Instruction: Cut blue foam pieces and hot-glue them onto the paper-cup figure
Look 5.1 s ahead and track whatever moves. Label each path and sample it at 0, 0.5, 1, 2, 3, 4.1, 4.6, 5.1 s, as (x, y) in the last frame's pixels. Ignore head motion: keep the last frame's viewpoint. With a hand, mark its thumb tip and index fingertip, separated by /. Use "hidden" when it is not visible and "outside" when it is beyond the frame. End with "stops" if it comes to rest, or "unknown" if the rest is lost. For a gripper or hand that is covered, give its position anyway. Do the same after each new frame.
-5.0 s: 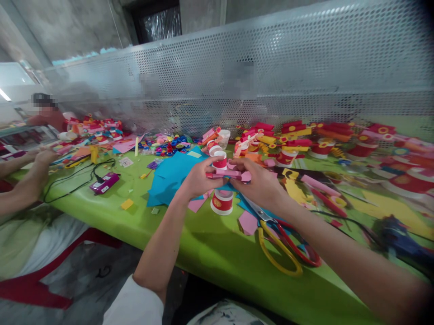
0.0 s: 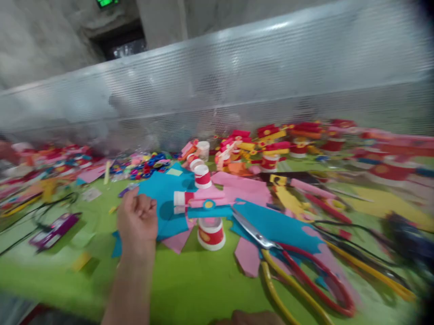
red paper-cup figure with blue and pink top: (210, 219) (210, 219) (210, 219) (210, 219) (210, 219) (210, 219) (207, 217) (200, 217)
left hand: (142, 187)/(132, 212) (139, 184)/(131, 212) (141, 184)/(131, 210) (149, 191)/(137, 180) (194, 234)/(194, 239) (198, 260)/(190, 239) (214, 245)/(197, 226) (209, 243)/(197, 227)

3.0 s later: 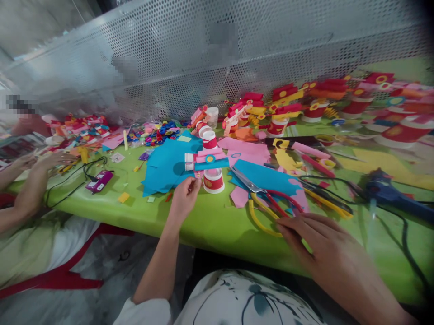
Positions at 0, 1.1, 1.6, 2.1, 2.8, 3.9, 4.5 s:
red paper-cup figure with blue and pink top: (212, 171) (212, 171) (213, 171) (207, 170) (226, 184) (209, 170) (207, 171)
scissors with red and yellow handles: (262, 198) (262, 198) (262, 198) (262, 198) (259, 197) (236, 187) (235, 188)
left hand: (203, 180)/(203, 185) (205, 195)/(200, 185) (218, 190)/(205, 179) (214, 188)/(205, 179) (225, 202)/(216, 188) (216, 191)/(204, 184) (214, 189)/(202, 182)
right hand: (282, 227)/(277, 225) (271, 218)/(268, 219) (281, 221)/(275, 219) (278, 214)/(275, 210) (269, 208)/(270, 212) (240, 199)/(240, 201) (272, 216)/(263, 210)

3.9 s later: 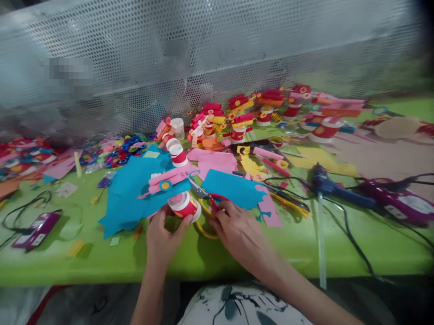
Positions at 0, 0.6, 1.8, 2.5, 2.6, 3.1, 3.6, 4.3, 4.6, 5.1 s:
left hand: (188, 215)/(176, 208) (186, 212)/(174, 205) (185, 213)/(173, 211) (183, 212)/(172, 208) stops
right hand: (214, 217)/(215, 218) (245, 234)/(236, 229) (241, 171)/(233, 162) (200, 152)/(194, 151) (193, 153)/(186, 149) (195, 159)/(183, 154) (204, 159)/(203, 164) (193, 162)/(189, 158) (194, 156)/(189, 157) (199, 158)/(200, 152)

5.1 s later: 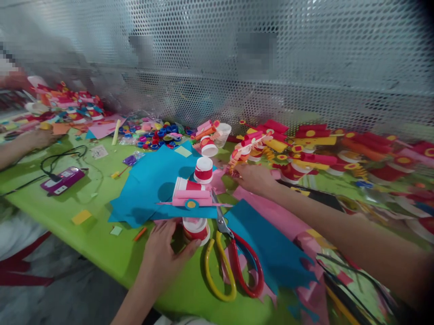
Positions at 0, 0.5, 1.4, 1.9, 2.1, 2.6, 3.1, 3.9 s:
red paper-cup figure with blue and pink top: (193, 215) (194, 215) (193, 213) (191, 208) (191, 209) (191, 211) (182, 209) (178, 209)
pink accordion-folded strip: hidden hidden hidden (256, 220) (263, 282) (281, 297) hidden hidden
left hand: (195, 237)/(187, 223) (196, 237)/(186, 224) (196, 236)/(186, 221) (194, 238)/(184, 224) (196, 242)/(186, 225) (196, 248)/(187, 227) (191, 244)/(181, 221) (189, 241)/(178, 221)
right hand: (233, 178)/(236, 171) (231, 175)/(231, 168) (228, 179)/(227, 177) (267, 234)/(255, 228) (282, 302)/(261, 291) (292, 322)/(277, 298) (250, 286)/(237, 268) (246, 274)/(229, 268)

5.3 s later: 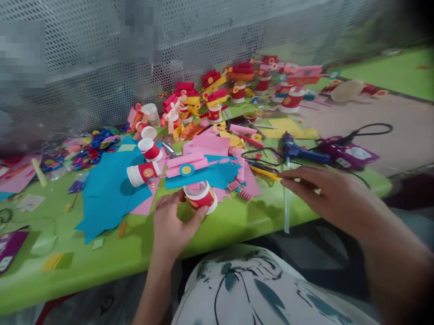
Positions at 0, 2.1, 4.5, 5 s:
pink accordion-folded strip: (233, 186) (223, 186) (219, 190) (219, 190)
left hand: (204, 205)/(191, 196) (210, 203)/(197, 187) (208, 203)/(196, 187) unknown
right hand: (283, 179)/(279, 178) (222, 186)/(214, 176) (219, 189)/(208, 184) (219, 188)/(207, 184)

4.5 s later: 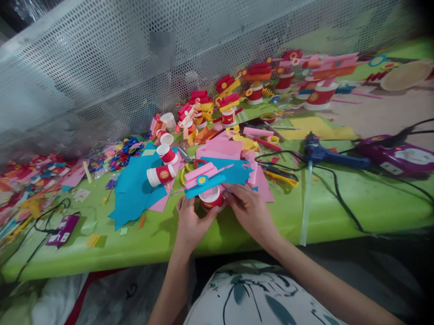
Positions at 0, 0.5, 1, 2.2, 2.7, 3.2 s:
right hand: (226, 192)/(215, 187) (226, 192)/(215, 187) (226, 192)/(216, 187) (226, 193)/(216, 187) (226, 191)/(218, 187) (230, 190)/(225, 183)

